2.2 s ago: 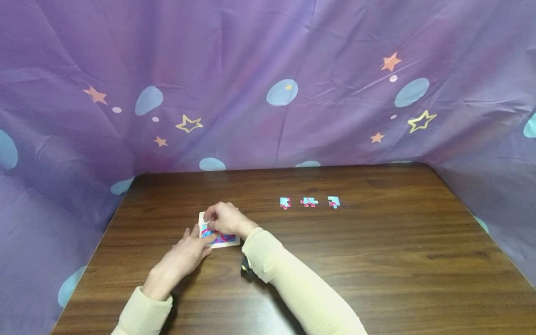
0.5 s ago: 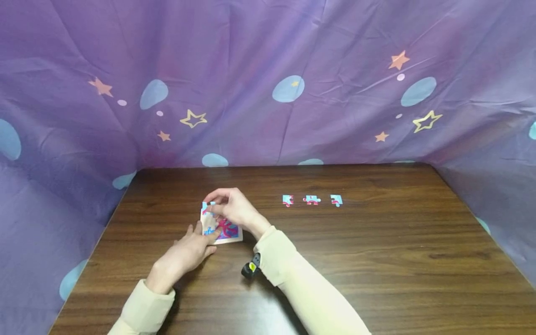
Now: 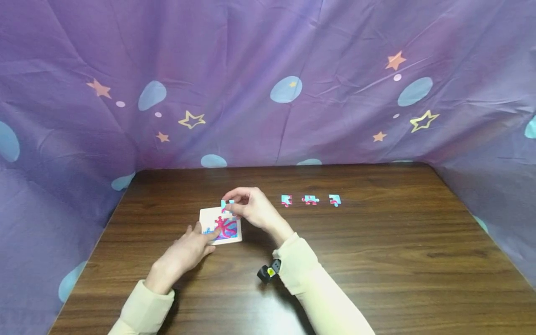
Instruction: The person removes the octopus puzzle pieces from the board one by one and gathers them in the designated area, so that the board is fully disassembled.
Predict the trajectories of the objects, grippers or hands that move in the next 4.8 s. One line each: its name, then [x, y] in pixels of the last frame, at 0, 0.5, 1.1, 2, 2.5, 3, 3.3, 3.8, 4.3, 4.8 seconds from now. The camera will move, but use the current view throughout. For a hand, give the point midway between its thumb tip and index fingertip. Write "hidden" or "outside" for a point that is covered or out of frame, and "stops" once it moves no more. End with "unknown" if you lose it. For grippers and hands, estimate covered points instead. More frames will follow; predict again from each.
blue puzzle piece with pink stripe: [227, 207] [252, 206] [282, 214] [289, 215] stops
right hand: [234, 204] [256, 203] [288, 210] [295, 212] [293, 213] [294, 208] [296, 204] [292, 197] [278, 198] [259, 202]

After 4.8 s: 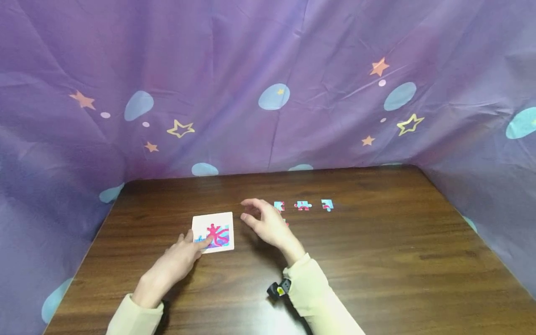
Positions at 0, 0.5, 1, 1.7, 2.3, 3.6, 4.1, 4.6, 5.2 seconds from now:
mostly pink puzzle piece: [213, 231] [213, 231] [213, 231] [213, 231] [211, 230] [211, 228] [215, 223] [228, 211] [249, 207]
right hand: [250, 209] [230, 215] [223, 222] [223, 226] [222, 226] [220, 224] [224, 217] [237, 207] [258, 200]

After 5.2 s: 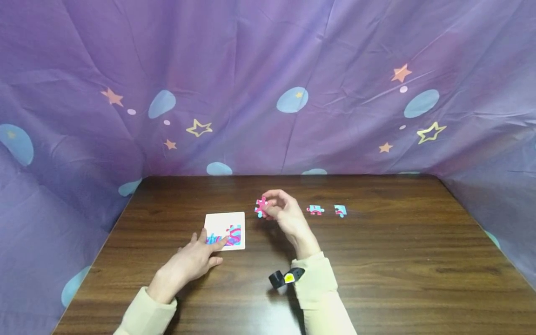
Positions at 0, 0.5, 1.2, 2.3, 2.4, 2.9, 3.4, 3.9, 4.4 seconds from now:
mostly pink puzzle piece: [262, 207] [290, 206] [308, 208] [308, 210] [308, 210] [316, 222] [317, 228] stops
left hand: [234, 246] [233, 239] [234, 227] [233, 223] [233, 224] [233, 229] stops
right hand: [271, 201] [299, 200] [317, 203] [317, 204] [317, 204] [324, 216] [325, 223] [326, 220] [315, 211]

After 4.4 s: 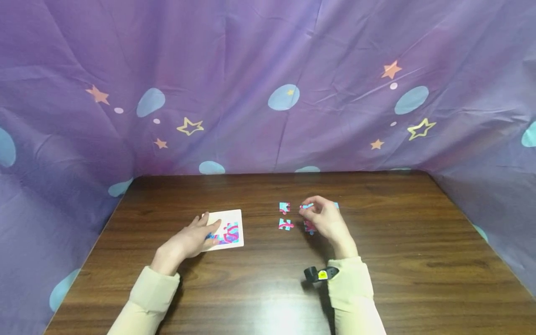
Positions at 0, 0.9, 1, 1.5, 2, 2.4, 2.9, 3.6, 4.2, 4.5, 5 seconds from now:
blue and pink tentacle puzzle piece: [232, 228] [232, 228] [232, 228] [232, 228] [232, 229] [232, 228] [230, 225] [235, 219] [251, 205] [272, 202] [309, 202]
right hand: [308, 208] [251, 217] [248, 219] [242, 223] [240, 227] [241, 227] [240, 224] [245, 217] [259, 204] [280, 200] [315, 199]

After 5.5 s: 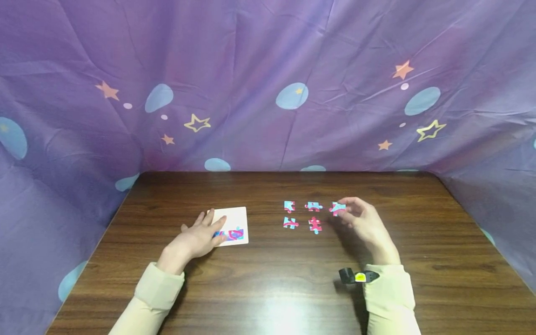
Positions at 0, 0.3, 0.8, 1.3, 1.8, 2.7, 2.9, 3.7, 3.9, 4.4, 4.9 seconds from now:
blue and pink tentacle puzzle piece: [338, 208] [339, 215] [344, 225] stops
right hand: [343, 207] [346, 214] [350, 222] [344, 221] [349, 213] [324, 204] [314, 205] [272, 217] [252, 220] [230, 226] [226, 232]

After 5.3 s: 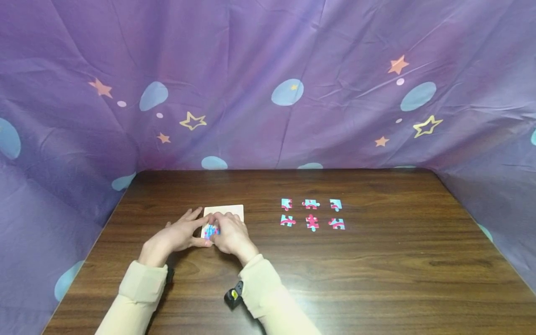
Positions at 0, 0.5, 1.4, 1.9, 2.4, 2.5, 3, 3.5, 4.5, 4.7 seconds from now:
blue and purple corner puzzle piece: [211, 231] [209, 231] [225, 217] [263, 219] [296, 226] [300, 228] [301, 235] [290, 240] [286, 240] hidden
right hand: [221, 230] [221, 227] [236, 211] [272, 213] [302, 221] [307, 222] [308, 229] [298, 236] [289, 229] [278, 227]

